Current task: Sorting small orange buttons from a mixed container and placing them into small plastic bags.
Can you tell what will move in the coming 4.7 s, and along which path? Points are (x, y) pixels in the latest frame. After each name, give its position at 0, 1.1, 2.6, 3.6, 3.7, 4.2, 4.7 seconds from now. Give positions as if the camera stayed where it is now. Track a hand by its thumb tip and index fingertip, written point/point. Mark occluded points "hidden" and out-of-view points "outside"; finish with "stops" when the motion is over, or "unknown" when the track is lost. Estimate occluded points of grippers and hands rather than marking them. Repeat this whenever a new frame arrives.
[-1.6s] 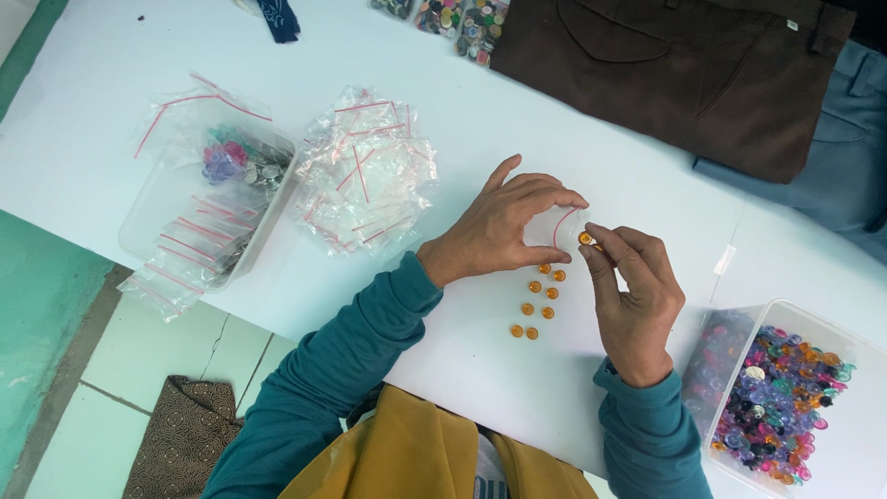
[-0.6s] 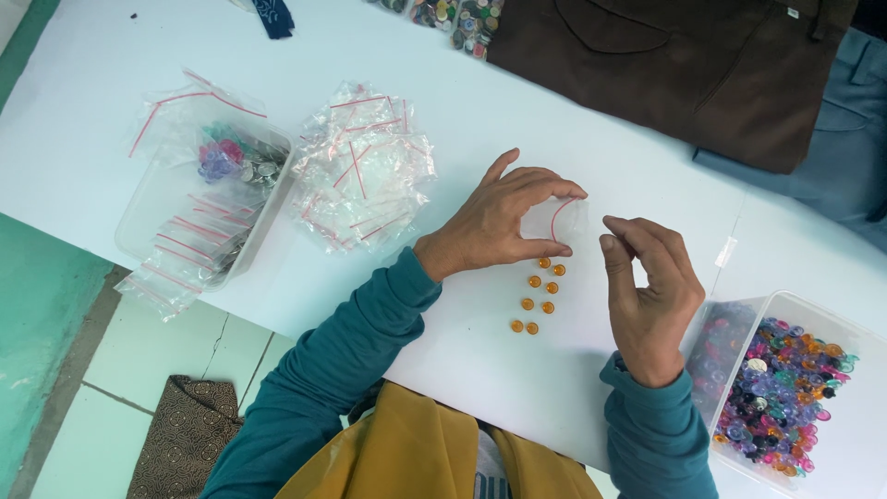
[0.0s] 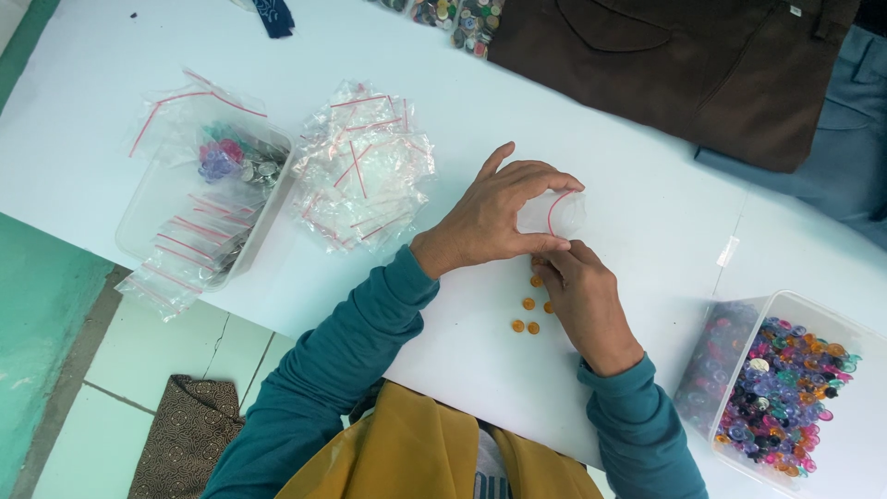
small clear zip bag: (552, 215) (557, 227) (554, 212) (564, 236) stops
pair of orange buttons: (536, 281) (536, 281) (528, 281) (597, 252) (595, 252) (575, 244) hidden
left hand: (570, 248)/(577, 183) (574, 261)/(584, 199) (572, 248)/(577, 183) (582, 274)/(593, 209) (582, 273)/(593, 208) (582, 275)/(593, 213) (578, 268)/(588, 213)
right hand: (543, 269)/(543, 258) (588, 248)/(592, 229) (530, 287)/(525, 276) (597, 255)/(597, 238) (594, 256)/(595, 237) (596, 248)/(599, 226) (606, 272)/(611, 249)

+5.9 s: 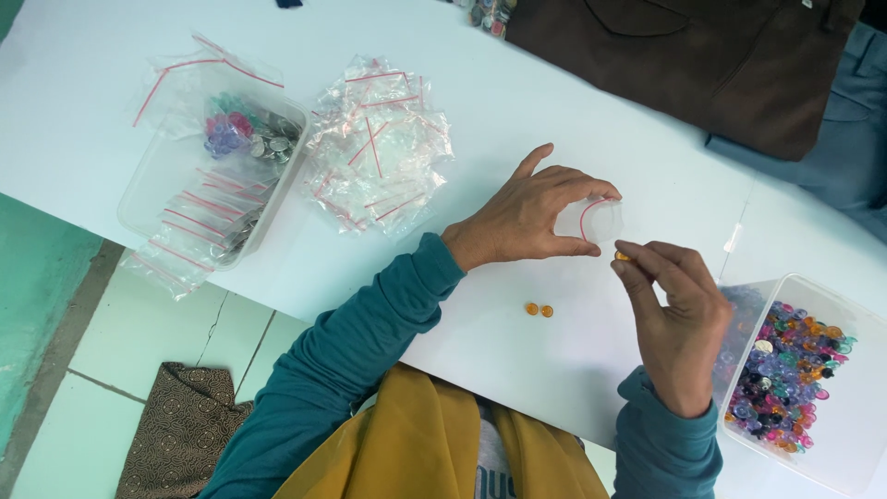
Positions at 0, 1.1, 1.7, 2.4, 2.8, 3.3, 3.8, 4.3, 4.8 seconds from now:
small clear zip bag: (588, 222) (588, 221) (590, 225) (592, 230) (591, 232) (600, 197) (602, 214) (623, 226) (617, 197)
pair of orange buttons: (539, 309) (539, 309) (574, 286) (626, 251) hidden hidden hidden hidden hidden
left hand: (600, 255)/(613, 199) (600, 260)/(613, 195) (600, 258)/(615, 205) (605, 269)/(618, 214) (606, 269)/(620, 215) (603, 224)/(618, 176) (609, 194)/(630, 201) (596, 227)/(615, 183) (593, 214)/(605, 182)
right hand: (619, 264)/(626, 244) (601, 282)/(607, 265) (508, 342)/(500, 321) (621, 258)/(631, 239) (623, 251)/(633, 232) (644, 219)/(654, 196) (590, 228)/(595, 227) (610, 221)/(612, 222) (610, 220)/(612, 220)

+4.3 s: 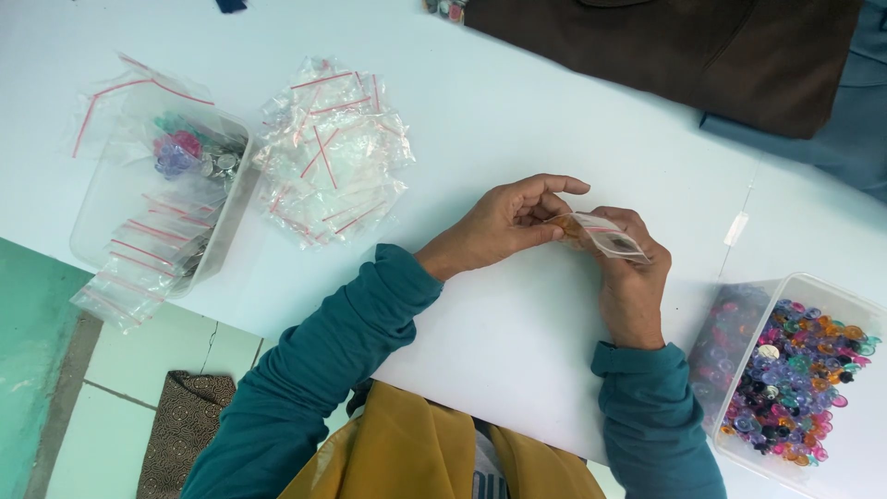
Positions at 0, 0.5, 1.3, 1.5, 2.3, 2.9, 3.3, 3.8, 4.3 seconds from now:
small clear zip bag: (593, 233) (586, 201) (599, 207) (605, 210) (598, 212) (598, 212) (594, 206) (601, 202) (602, 204)
left hand: (565, 235)/(584, 185) (559, 222)/(571, 186) (569, 222)/(573, 226) (570, 229)/(566, 226) (566, 234)/(558, 233) (569, 235)/(561, 239) (565, 220)/(558, 224) (566, 250)/(554, 237) (565, 253)/(575, 221)
right hand: (579, 228)/(581, 229) (579, 227)/(584, 226) (587, 226)/(584, 243) (593, 225)/(590, 243) (599, 221)/(595, 239) (604, 220)/(599, 218) (570, 227)/(573, 224) (592, 222)/(593, 228) (585, 227)/(584, 228)

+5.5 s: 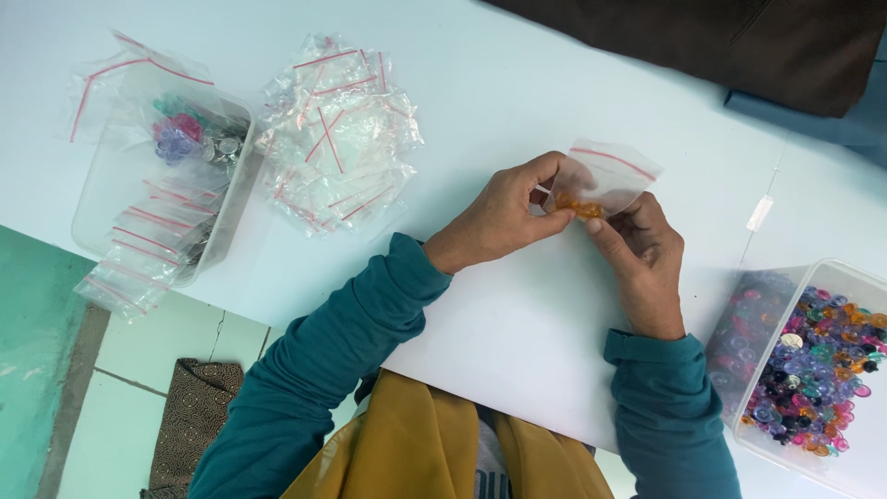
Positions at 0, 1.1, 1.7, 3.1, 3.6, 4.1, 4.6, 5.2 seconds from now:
small clear zip bag: (600, 182) (610, 184) (617, 181) (620, 205) (620, 214) (612, 209) stops
left hand: (576, 214)/(581, 184) (578, 205)/(574, 212) (587, 204)/(583, 207) (593, 231)/(575, 233) (595, 240)/(578, 233) (592, 211)/(586, 214) (593, 220)/(589, 224) (610, 224)/(602, 221)
right hand: (585, 219)/(592, 216) (626, 203)/(613, 216) (634, 200)/(621, 204) (626, 213)/(629, 210) (615, 213)/(623, 210) (580, 217)/(590, 217) (625, 208)/(629, 219) (624, 209)/(627, 220)

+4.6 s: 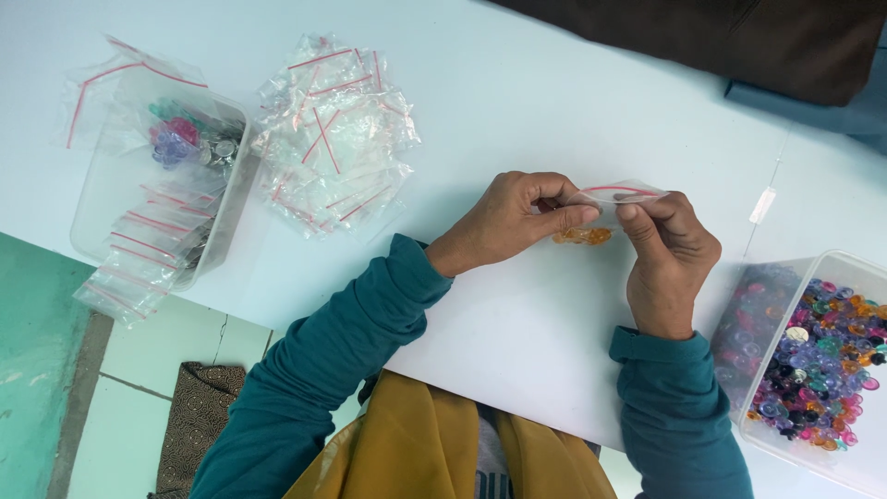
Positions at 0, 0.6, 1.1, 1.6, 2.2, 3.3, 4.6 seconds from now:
small clear zip bag: (606, 211) (606, 208) (603, 207) (599, 225) (582, 228) (158, 300) (57, 164)
left hand: (590, 216)/(587, 221) (607, 221)/(599, 218) (593, 210)/(587, 212) (593, 212)/(593, 207) (582, 208)/(577, 213) (143, 215)/(172, 198) (199, 202)/(187, 167)
right hand: (623, 204)/(627, 215) (622, 205)/(625, 216) (636, 202)/(632, 210) (627, 208)/(624, 211) (614, 216)/(618, 218) (293, 229)/(288, 221) (121, 109)/(120, 99)

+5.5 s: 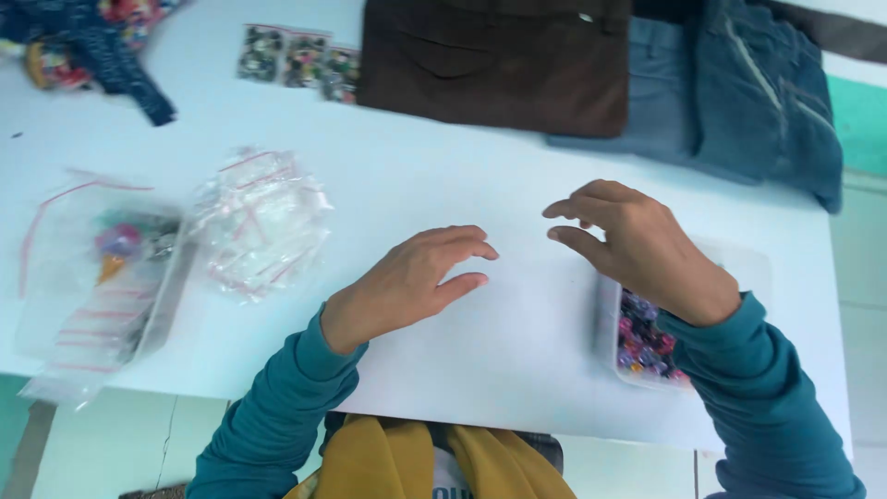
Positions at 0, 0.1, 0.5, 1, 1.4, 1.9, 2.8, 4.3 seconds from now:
left hand: (482, 277)/(493, 259) (551, 292)/(565, 277) (632, 323)/(634, 294) (660, 290)/(679, 265) (613, 316)/(644, 291) (665, 292)/(693, 281) (642, 320)/(653, 310) (643, 299)/(647, 298)
right hand: (558, 231)/(550, 214) (629, 266)/(618, 241) (681, 377)/(693, 300) (704, 309)/(709, 274) (689, 372)/(699, 303) (705, 323)/(709, 280) (687, 321)/(678, 307) (698, 331)/(673, 331)

